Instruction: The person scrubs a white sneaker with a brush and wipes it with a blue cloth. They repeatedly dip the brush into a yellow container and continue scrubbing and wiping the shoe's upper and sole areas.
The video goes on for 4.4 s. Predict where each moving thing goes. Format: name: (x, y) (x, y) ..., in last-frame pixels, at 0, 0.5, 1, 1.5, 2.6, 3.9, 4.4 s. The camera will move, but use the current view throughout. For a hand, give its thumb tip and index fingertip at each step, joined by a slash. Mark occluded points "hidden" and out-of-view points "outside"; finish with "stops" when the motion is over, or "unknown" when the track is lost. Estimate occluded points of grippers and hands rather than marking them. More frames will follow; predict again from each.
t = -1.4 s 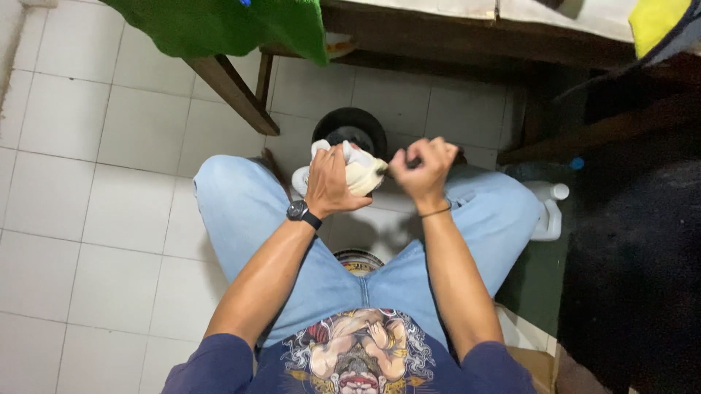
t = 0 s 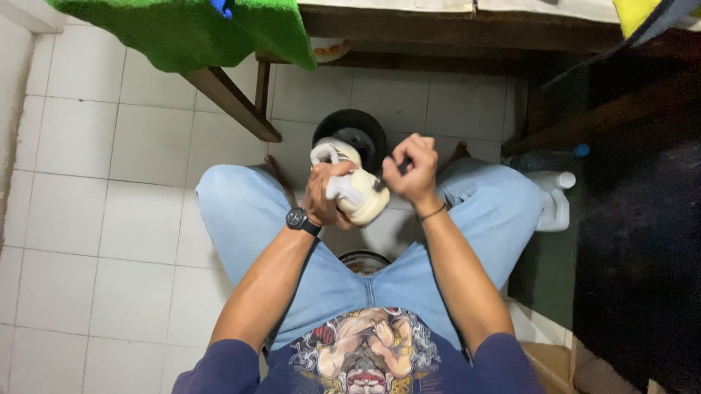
white sneaker: (350, 184) (351, 186) (351, 185) (352, 183) (347, 178) (279, 138) (273, 146)
thin black brush: (394, 173) (388, 182) (387, 188) (388, 186) (398, 169) outside outside
blue cloth: (221, 7) (221, 7) (221, 7) (221, 7) (221, 7) (221, 7) (256, 24)
left hand: (369, 213)/(346, 172) (361, 218)/(346, 175) (362, 214)/(346, 179) (367, 216)/(350, 181) (380, 198)/(354, 163) (321, 152)/(250, 125) (309, 156)/(251, 130)
right hand: (381, 161)/(401, 167) (371, 169)/(393, 172) (372, 175)/(394, 178) (376, 173)/(397, 175) (394, 157)/(409, 163) outside outside

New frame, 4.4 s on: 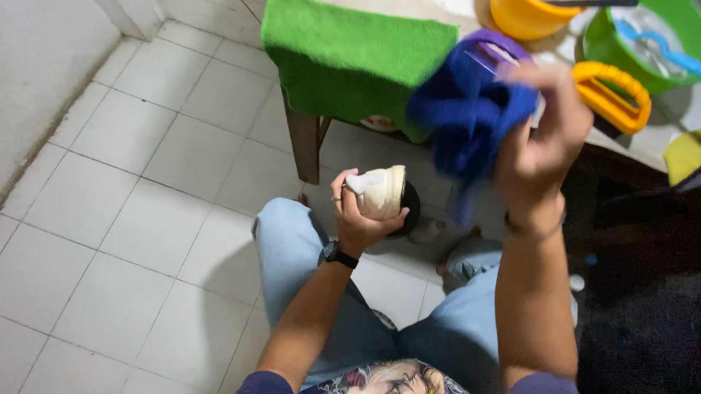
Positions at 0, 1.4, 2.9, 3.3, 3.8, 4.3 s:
white sneaker: (376, 193) (416, 252) (391, 201) (424, 210) (469, 219) (465, 221)
blue cloth: (471, 115) (449, 256) (417, 8) stops
long light-blue brush: (663, 49) (663, 49) (663, 49) (663, 49) (663, 49) (687, 48)
left hand: (406, 209)/(359, 176) (444, 298)/(438, 273) (367, 204)/(397, 198) (404, 205)/(417, 190) (445, 201)/(481, 204) (444, 200)/(480, 207)
right hand: (527, 99)/(505, 85) (435, 242)/(427, 242) (483, 65)/(522, 19) (453, 249)/(468, 219) outside outside

